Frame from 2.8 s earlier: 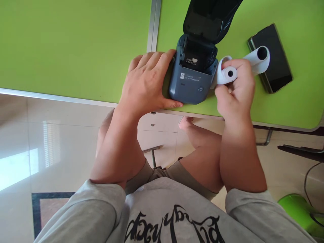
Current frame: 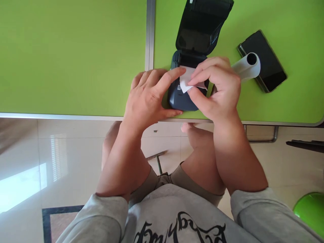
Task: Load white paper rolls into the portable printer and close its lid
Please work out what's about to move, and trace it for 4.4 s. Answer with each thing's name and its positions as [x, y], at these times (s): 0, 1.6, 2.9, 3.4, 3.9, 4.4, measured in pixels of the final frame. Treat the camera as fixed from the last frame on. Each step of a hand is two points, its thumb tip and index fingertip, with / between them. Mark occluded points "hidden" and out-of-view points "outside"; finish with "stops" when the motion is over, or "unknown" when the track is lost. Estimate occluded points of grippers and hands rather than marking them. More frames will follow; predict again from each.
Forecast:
dark portable printer with hinged lid: [187, 84] [190, 78] stops
left hand: [181, 111]/[182, 72] [180, 111]/[182, 69] [179, 114]/[169, 68] [182, 111]/[174, 75] [183, 109]/[170, 70] [183, 110]/[169, 70]
right hand: [188, 85]/[190, 87] [192, 75]/[196, 51] [220, 49]/[208, 57] [219, 48]/[202, 51] [201, 67]/[202, 49] [201, 68]/[209, 47]

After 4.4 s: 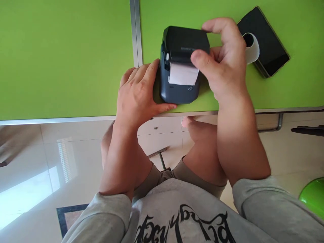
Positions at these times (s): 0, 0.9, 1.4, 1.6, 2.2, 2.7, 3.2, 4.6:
thick white paper roll: [183, 72] [180, 69] [257, 14] [239, 28] [220, 41] [225, 23] stops
thin white paper roll with black core: [251, 47] [251, 47] [251, 47] [251, 47] [251, 47] [251, 47] [253, 35] [184, 56]
right hand: [190, 55]/[199, 31] [183, 69]/[174, 56] [265, 0]/outside [235, 28]/[231, 13] [208, 49]/[227, 30] [242, 54]/[289, 3] [229, 38]/[226, 25] [186, 53]/[188, 56]

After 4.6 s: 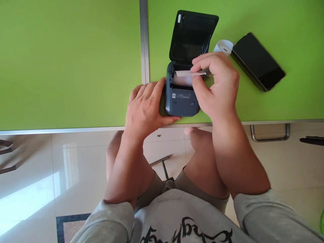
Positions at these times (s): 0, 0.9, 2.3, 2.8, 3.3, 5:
thin white paper roll with black core: [187, 77] [184, 92] hidden hidden [184, 92] [264, 50]
left hand: [178, 119]/[168, 79] [178, 116]/[175, 92] [181, 119]/[167, 78] [183, 118]/[171, 84] [181, 116]/[168, 80] [178, 120]/[165, 80]

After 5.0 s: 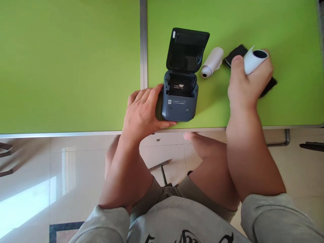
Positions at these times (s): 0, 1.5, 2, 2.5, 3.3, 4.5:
thick white paper roll: [212, 62] [207, 88] [207, 88] [212, 86] [221, 82] [212, 93]
thin white paper roll with black core: [254, 61] [236, 67] stops
right hand: [233, 62]/[244, 61] [205, 100]/[212, 77] [202, 96]/[208, 80] unknown

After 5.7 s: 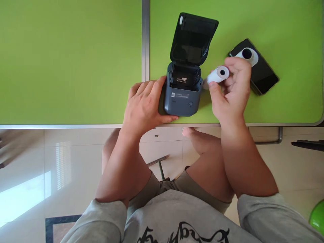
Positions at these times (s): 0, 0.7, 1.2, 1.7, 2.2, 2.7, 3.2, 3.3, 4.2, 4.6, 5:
thick white paper roll: [217, 76] [214, 76] [190, 68] [187, 70] [184, 76] [184, 86] [186, 89] [185, 89] hidden hidden hidden
left hand: [179, 118]/[167, 79] [178, 119]/[168, 79] [180, 117]/[168, 79] [181, 117]/[168, 79] [181, 117]/[166, 79] [179, 117]/[176, 83] [178, 117]/[177, 94] [177, 116]/[177, 94] [175, 116]/[176, 81] stops
right hand: [209, 86]/[220, 65] [203, 84]/[215, 66] [184, 76]/[191, 56] [184, 73]/[186, 71] [185, 70]/[189, 74] [182, 96]/[183, 98] [205, 68]/[214, 45] [207, 68]/[217, 42] [184, 86]/[185, 65] [184, 88]/[181, 62] [191, 72]/[189, 56]

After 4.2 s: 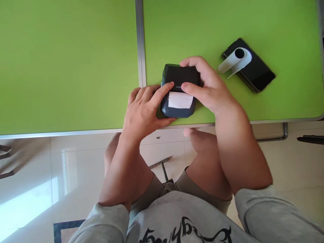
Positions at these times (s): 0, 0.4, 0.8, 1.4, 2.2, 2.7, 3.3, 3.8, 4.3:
left hand: [174, 118]/[172, 84] [174, 118]/[171, 85] [175, 118]/[170, 83] [174, 117]/[171, 84] [178, 119]/[165, 83] [175, 117]/[164, 83] [178, 116]/[162, 84] [180, 117]/[159, 82] [177, 117]/[162, 83]
right hand: [180, 89]/[180, 68] [181, 90]/[176, 66] [185, 75]/[183, 60] [179, 83]/[175, 72] [200, 60]/[194, 70] [198, 59]/[190, 68] [190, 64]/[187, 65] [186, 72]/[188, 69] [195, 63]/[199, 52]

